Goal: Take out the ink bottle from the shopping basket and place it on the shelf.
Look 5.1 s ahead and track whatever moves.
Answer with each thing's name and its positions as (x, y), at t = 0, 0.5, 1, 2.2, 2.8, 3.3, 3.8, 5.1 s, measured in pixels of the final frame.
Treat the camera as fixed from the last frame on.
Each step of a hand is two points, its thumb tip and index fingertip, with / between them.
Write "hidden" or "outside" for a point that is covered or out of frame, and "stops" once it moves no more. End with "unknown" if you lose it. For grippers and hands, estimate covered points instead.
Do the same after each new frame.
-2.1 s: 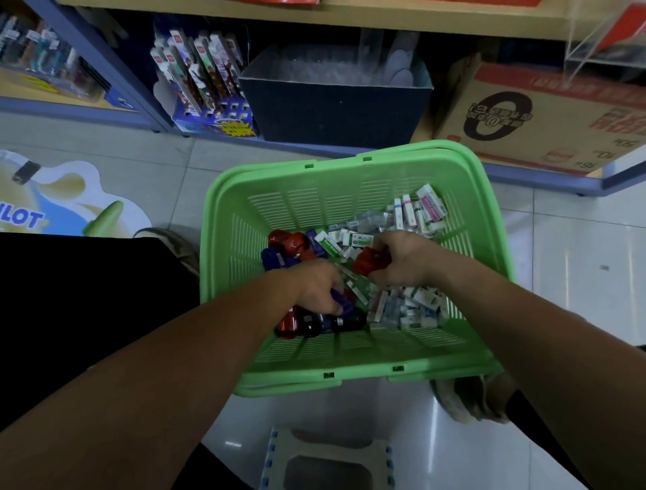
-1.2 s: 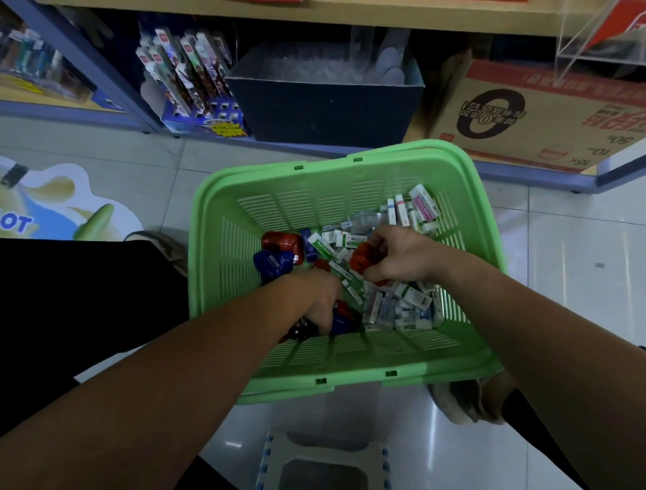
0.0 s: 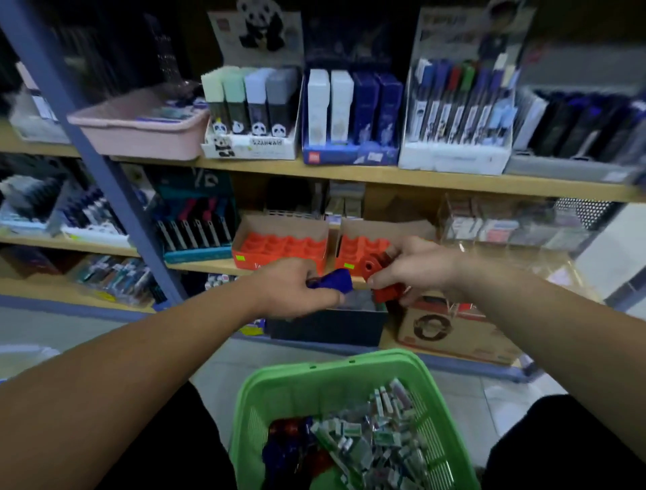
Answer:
red ink bottle: (372, 267) (381, 249) (369, 253) (367, 231) (355, 225) (338, 229) (338, 234) (338, 234)
red ink bottle: (387, 292) hidden hidden (344, 245) hidden hidden (351, 235) (363, 239)
blue ink bottle: (333, 282) (355, 257) (344, 264) (322, 228) (308, 241) (315, 246) (314, 241) (325, 246)
red ink bottle: hidden hidden hidden (318, 256) hidden hidden (295, 244) (304, 245)
left hand: (344, 297)/(315, 293) (364, 265)/(351, 258) (354, 271)/(341, 264) (338, 226)/(330, 231) (311, 233)/(306, 244) (322, 243)/(311, 242) (318, 249)/(312, 239) (324, 253)/(320, 242)
right hand: (364, 284)/(373, 264) (369, 259)/(383, 246) (364, 261)/(374, 252) (348, 253)/(355, 233) (342, 232)/(349, 217) (333, 238)/(331, 223) (347, 232)/(349, 223) (362, 240)/(366, 230)

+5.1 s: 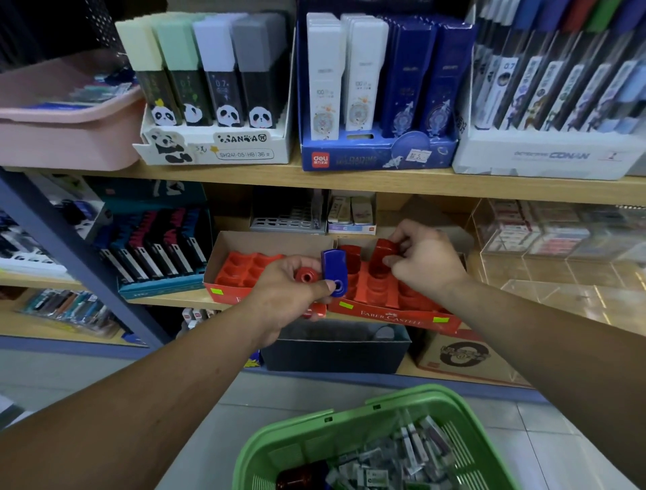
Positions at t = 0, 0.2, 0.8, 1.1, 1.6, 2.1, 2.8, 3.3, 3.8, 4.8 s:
blue ink bottle: (334, 272) (339, 270) (356, 259) (349, 268) stops
red ink bottle: (307, 276) (308, 274) (316, 273) (323, 265) (400, 246) (412, 262) stops
left hand: (335, 286)/(328, 268) (339, 285)/(332, 266) (332, 293)/(319, 238) (331, 271)/(324, 263) (360, 302)/(357, 280) (347, 302)/(354, 284) (354, 308)/(356, 282) (317, 390)/(317, 372) outside outside
right hand: (383, 259)/(388, 247) (382, 267)/(383, 252) (358, 256)/(360, 244) (349, 270)/(348, 247) (407, 241)/(401, 229) (416, 252)/(414, 246) (409, 257)/(402, 249) (337, 374)/(352, 365) outside outside

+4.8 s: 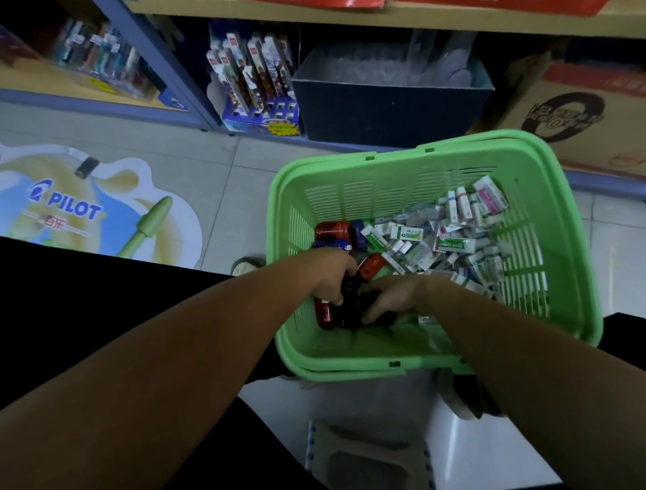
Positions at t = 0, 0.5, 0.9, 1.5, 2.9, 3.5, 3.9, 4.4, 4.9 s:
blue ink bottle: hidden (413, 276) (417, 264) (431, 263) outside outside outside outside outside
red ink bottle: (370, 267) (370, 267) (381, 276) (389, 281) outside outside outside outside outside
left hand: (339, 301)/(353, 269) (361, 326)/(377, 282) (376, 286)/(364, 268) (391, 300)/(382, 276) outside outside outside outside outside
right hand: (361, 325)/(355, 306) (397, 259)/(395, 272) (405, 244)/(403, 255) (419, 245)/(414, 245) outside outside outside outside outside

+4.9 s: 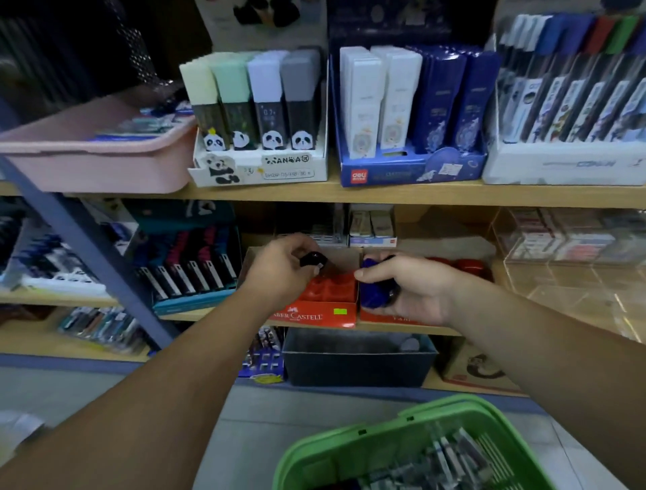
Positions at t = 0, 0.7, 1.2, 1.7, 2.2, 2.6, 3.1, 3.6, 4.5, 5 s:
blue ink bottle: (373, 287) (374, 272) (359, 256) (404, 264) (405, 279) (407, 279) (403, 278) hidden hidden hidden
black ink bottle: (313, 262) (341, 270) hidden hidden hidden (341, 270) stops
black ink bottle: (391, 288) (402, 280) (433, 248) (437, 254) (418, 264) (423, 263) (409, 266) (393, 270) (322, 263) (317, 269)
left hand: (316, 266)/(319, 251) (330, 269)/(343, 257) (353, 257)/(353, 237) (367, 268)/(372, 258) (361, 294)/(364, 274) (354, 299)/(348, 279) (354, 301)/(349, 281) (389, 292)/(382, 281) (294, 297)/(291, 284) (292, 306)/(290, 282)
right hand: (351, 280)/(353, 263) (376, 275)/(374, 249) (409, 256)/(406, 243) (414, 262)/(414, 246) (404, 275)/(398, 260) (412, 271)/(407, 255) (405, 281)/(400, 257) (378, 244)/(371, 231) (312, 260)/(313, 244) (315, 274)/(314, 255)

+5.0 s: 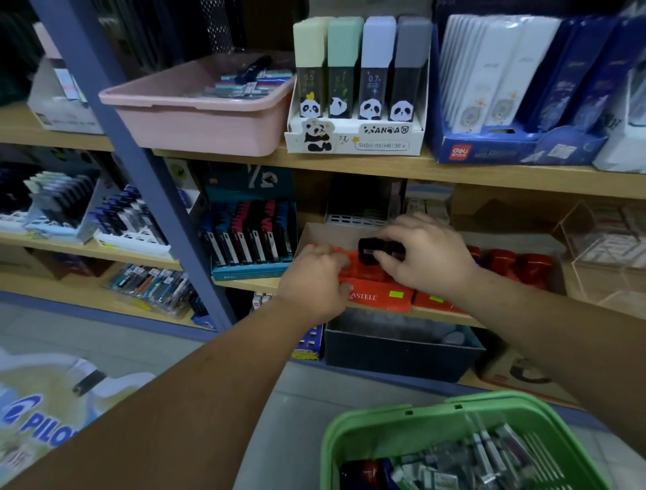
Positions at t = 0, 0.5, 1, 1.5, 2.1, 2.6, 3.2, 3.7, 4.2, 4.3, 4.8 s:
left hand: (350, 282)/(348, 259) (408, 478)/(411, 461) outside outside outside outside outside outside outside outside outside
right hand: (377, 252)/(375, 234) outside outside outside outside outside outside outside outside outside outside

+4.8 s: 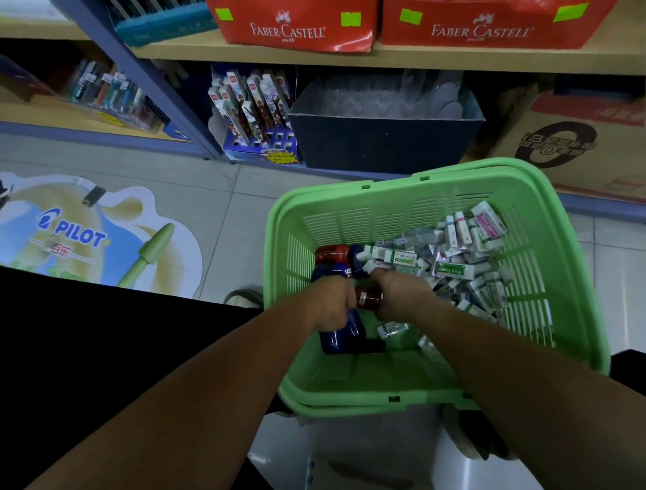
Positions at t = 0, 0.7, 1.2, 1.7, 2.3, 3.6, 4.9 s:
red ink bottle: (369, 298) (393, 293) (386, 304) (382, 226) outside outside outside
black ink bottle: (414, 312) (432, 323) (425, 328) (437, 250) outside hidden outside
black ink bottle: (356, 314) (351, 339) (351, 294) (352, 230) outside outside outside
black ink bottle: (367, 346) (333, 342) (315, 308) (289, 259) hidden hidden outside
left hand: (338, 316)/(352, 308) (371, 334)/(358, 335) (364, 300)/(363, 297) (351, 249)/(361, 223) outside outside outside
right hand: (382, 314)/(373, 287) (391, 312)/(390, 303) (384, 321)/(383, 307) (368, 247)/(360, 212) outside outside outside

